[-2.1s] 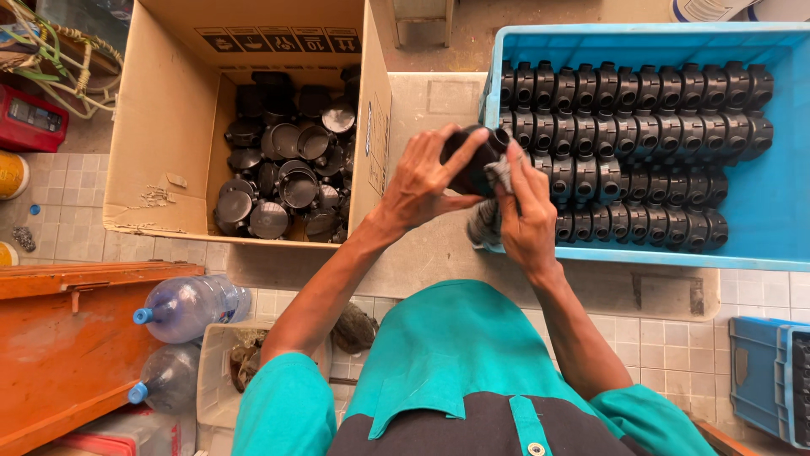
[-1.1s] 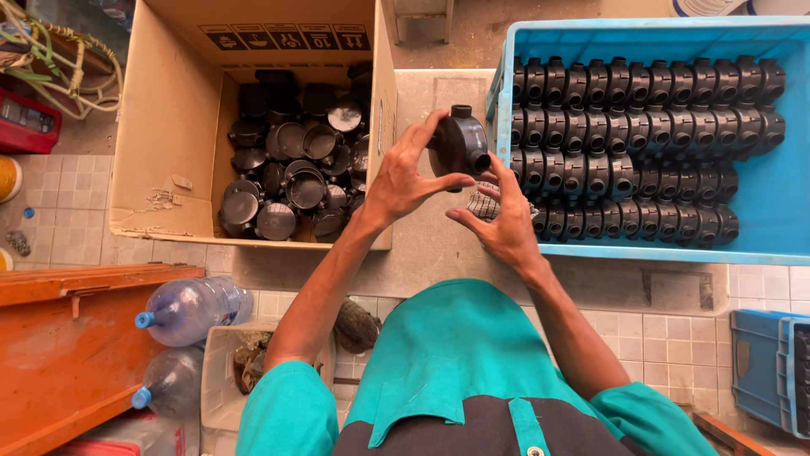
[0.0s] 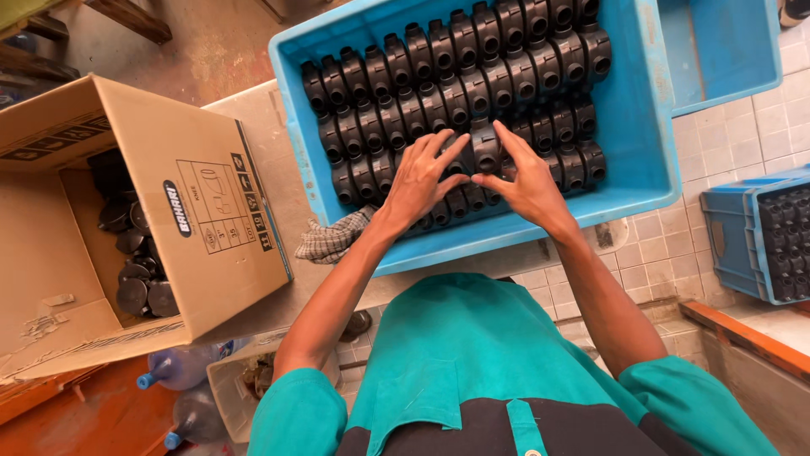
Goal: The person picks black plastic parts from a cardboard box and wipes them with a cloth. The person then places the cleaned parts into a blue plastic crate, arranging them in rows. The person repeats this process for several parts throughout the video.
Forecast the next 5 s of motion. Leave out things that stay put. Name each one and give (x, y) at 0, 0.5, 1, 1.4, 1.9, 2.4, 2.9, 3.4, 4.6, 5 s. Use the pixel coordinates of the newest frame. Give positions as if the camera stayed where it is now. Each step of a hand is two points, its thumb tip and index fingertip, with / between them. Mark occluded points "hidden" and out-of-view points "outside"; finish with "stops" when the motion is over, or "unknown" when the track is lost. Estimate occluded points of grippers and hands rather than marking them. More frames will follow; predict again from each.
grey checkered cloth: (333, 237) (333, 237) (333, 237) (333, 237) (333, 237) (333, 237) (333, 237) (333, 237) (324, 236) (246, 243)
black round plastic junction box: hidden hidden hidden hidden hidden (146, 226) (286, 196) (70, 216) (265, 265) (251, 269)
left hand: (465, 178)/(466, 135) (463, 182)/(447, 137) (461, 183)/(446, 138) (437, 192)/(416, 160) (156, 256)/(125, 237) (208, 226)/(195, 205) (247, 231)/(226, 205) (99, 242)/(34, 204) (298, 288)/(242, 249) (288, 287)/(221, 248)
right hand: (475, 177)/(496, 121) (486, 175)/(480, 126) (485, 180)/(491, 120) (488, 167)/(499, 124) (182, 256)/(163, 229) (154, 237)/(129, 193) (303, 215)/(287, 170) (69, 216)/(66, 181) (337, 243)/(329, 233) (274, 264)/(256, 245)

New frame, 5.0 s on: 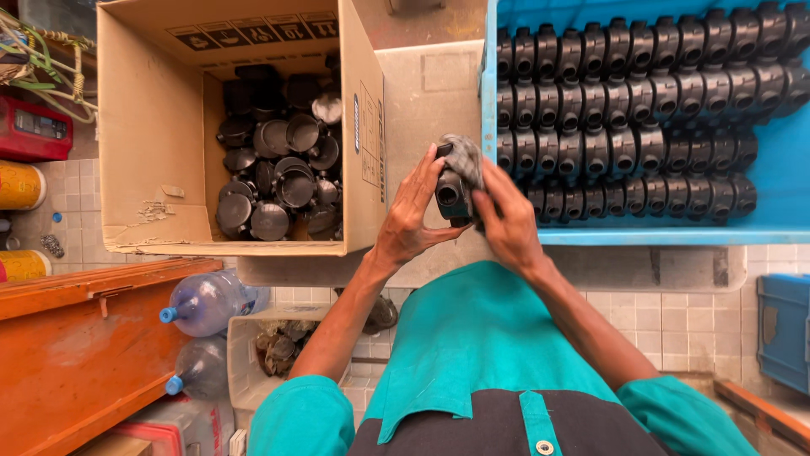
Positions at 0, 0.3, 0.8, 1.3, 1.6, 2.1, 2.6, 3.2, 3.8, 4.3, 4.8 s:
grey checkered cloth: (464, 163) (461, 166) (469, 178) (475, 142) (471, 141) (478, 179) (474, 240) (472, 153) (454, 165) (475, 163) (462, 171)
black round plastic junction box: (453, 193) (451, 186) (451, 178) (466, 181) (462, 181) (458, 163) (470, 175) (460, 177) (448, 173) (451, 153) (454, 151)
left hand: (474, 224)/(443, 160) (474, 213)/(442, 157) (478, 224)/(442, 157) (489, 214)/(451, 150) (490, 217)/(445, 150) (479, 205)/(437, 132) (486, 221)/(440, 127) (477, 210)/(443, 140) (476, 202)/(435, 135) (473, 185)/(432, 116) (478, 194)/(448, 123)
right hand: (478, 193)/(474, 167) (478, 184)/(472, 161) (481, 201)/(479, 171) (490, 161)/(484, 140) (490, 158)/(484, 138) (448, 206)/(482, 156) (507, 164)/(488, 156) (486, 174)/(476, 147) (462, 191)/(451, 173) (479, 168)/(475, 146) (462, 193)/(459, 168)

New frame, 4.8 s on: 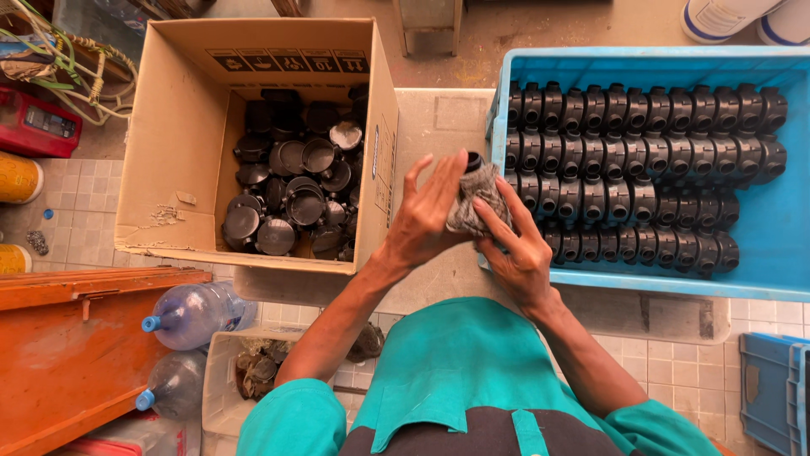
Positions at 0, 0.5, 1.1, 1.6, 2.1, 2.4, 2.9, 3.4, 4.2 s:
grey checkered cloth: (478, 203) (485, 195) (504, 214) (493, 213) (494, 232) (507, 209) (489, 199) (502, 224) (503, 218)
left hand: (488, 225)/(468, 158) (499, 223)/(475, 154) (475, 216)/(467, 151) (483, 216)/(455, 156) (479, 206)/(458, 161) (487, 216)/(450, 155) (468, 214)/(471, 156) (483, 221)/(460, 153) (488, 221)/(448, 139)
right hand: (476, 223)/(476, 199) (476, 212)/(482, 181) (500, 195)/(501, 155) (489, 211)/(505, 184) (504, 210)/(503, 216) (493, 209)/(511, 176) (489, 207)/(493, 177) (494, 218)/(512, 186) (494, 205)/(517, 172)

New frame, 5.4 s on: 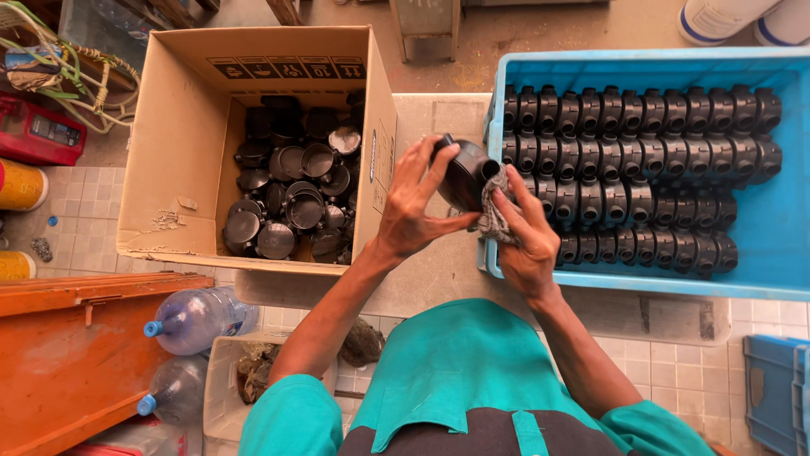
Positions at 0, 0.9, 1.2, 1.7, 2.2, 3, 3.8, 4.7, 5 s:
black round plastic junction box: (468, 175) (476, 181) (468, 177) (467, 177) (475, 172) (486, 191) (470, 170) (473, 174) (478, 173)
left hand: (483, 213)/(456, 147) (482, 218)/(492, 168) (474, 212)/(486, 172) (476, 201)/(484, 171) (491, 210)/(465, 146) (475, 208)/(507, 190) (473, 196)/(475, 153) (467, 205)/(492, 161) (478, 193)/(489, 165)
right hand: (494, 212)/(494, 192) (495, 208)/(524, 172) (497, 211)/(494, 195) (500, 204)/(498, 195) (491, 200)/(505, 177) (495, 203)/(510, 175) (503, 207)/(498, 195) (494, 205)/(507, 175) (485, 215)/(497, 182)

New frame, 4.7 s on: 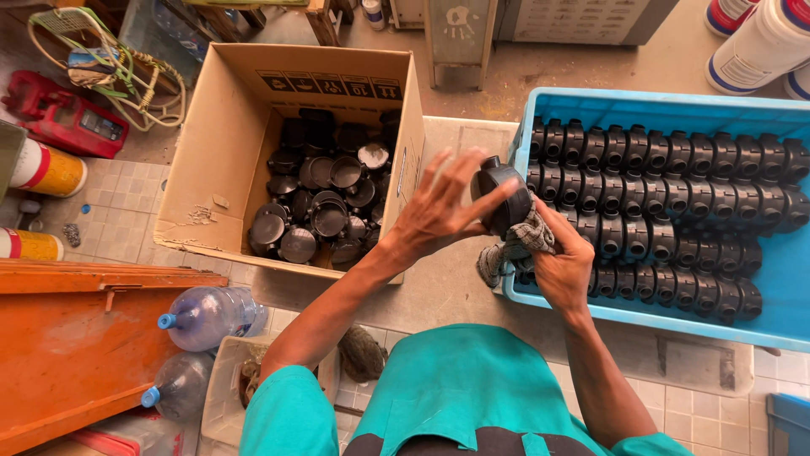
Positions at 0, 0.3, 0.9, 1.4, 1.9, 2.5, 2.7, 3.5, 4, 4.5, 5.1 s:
grey checkered cloth: (521, 241) (508, 244) (585, 239) (493, 249) (507, 251) (524, 253) stops
black round plastic junction box: (500, 196) (505, 196) (475, 195) (462, 202) (495, 234) (679, 253) (710, 252) (678, 250) hidden hidden hidden
left hand: (491, 226)/(520, 185) (504, 214)/(517, 188) (486, 231)/(453, 168) (477, 235)/(443, 170) (487, 268)/(476, 189) (656, 285)/(684, 210) (694, 285)/(716, 215) (657, 270)/(675, 225) (575, 226)/(574, 203) (344, 178)/(339, 159) (381, 173)/(374, 156)
right hand: (518, 228)/(533, 199) (507, 236)/(522, 206) (595, 229)/(602, 208) (484, 257)/(483, 224) (529, 236)/(520, 239) (660, 286)/(703, 251) (701, 273)/(731, 253) (674, 280)/(697, 246) (589, 220)/(594, 198) (371, 177)/(376, 152) (388, 168)/(414, 162)

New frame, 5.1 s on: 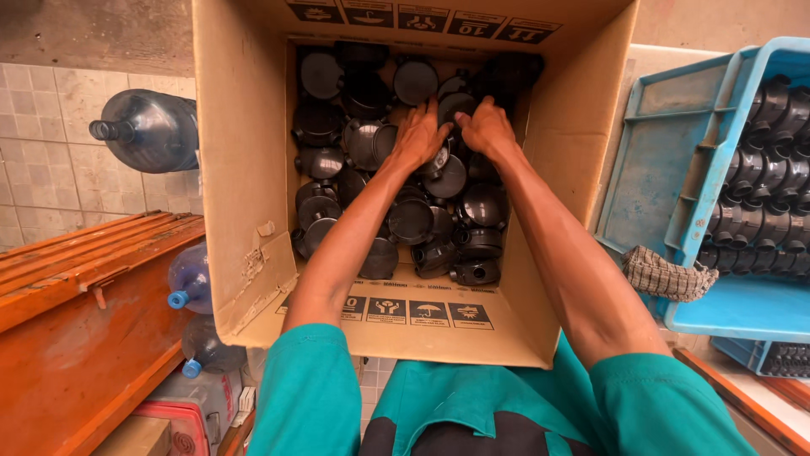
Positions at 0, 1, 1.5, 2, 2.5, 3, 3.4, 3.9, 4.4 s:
grey checkered cloth: (667, 275) (667, 275) (667, 275) (710, 249) (775, 273) outside outside outside (726, 338)
black round plastic junction box: (456, 110) (631, 230) (712, 306) (694, 299) (766, 322) (802, 338) outside outside (803, 317)
left hand: (451, 125)/(434, 95) (598, 266)/(656, 229) (675, 320)/(737, 297) (667, 314)/(709, 287) (737, 333)/outside (767, 350)/outside (786, 351)/outside (795, 345)/outside (806, 365)/outside
right hand: (461, 118)/(491, 102) (601, 272)/(627, 170) (705, 330)/(712, 259) (732, 275)/(737, 265) (766, 301)/(787, 280) (801, 345)/outside outside (758, 336)/outside outside

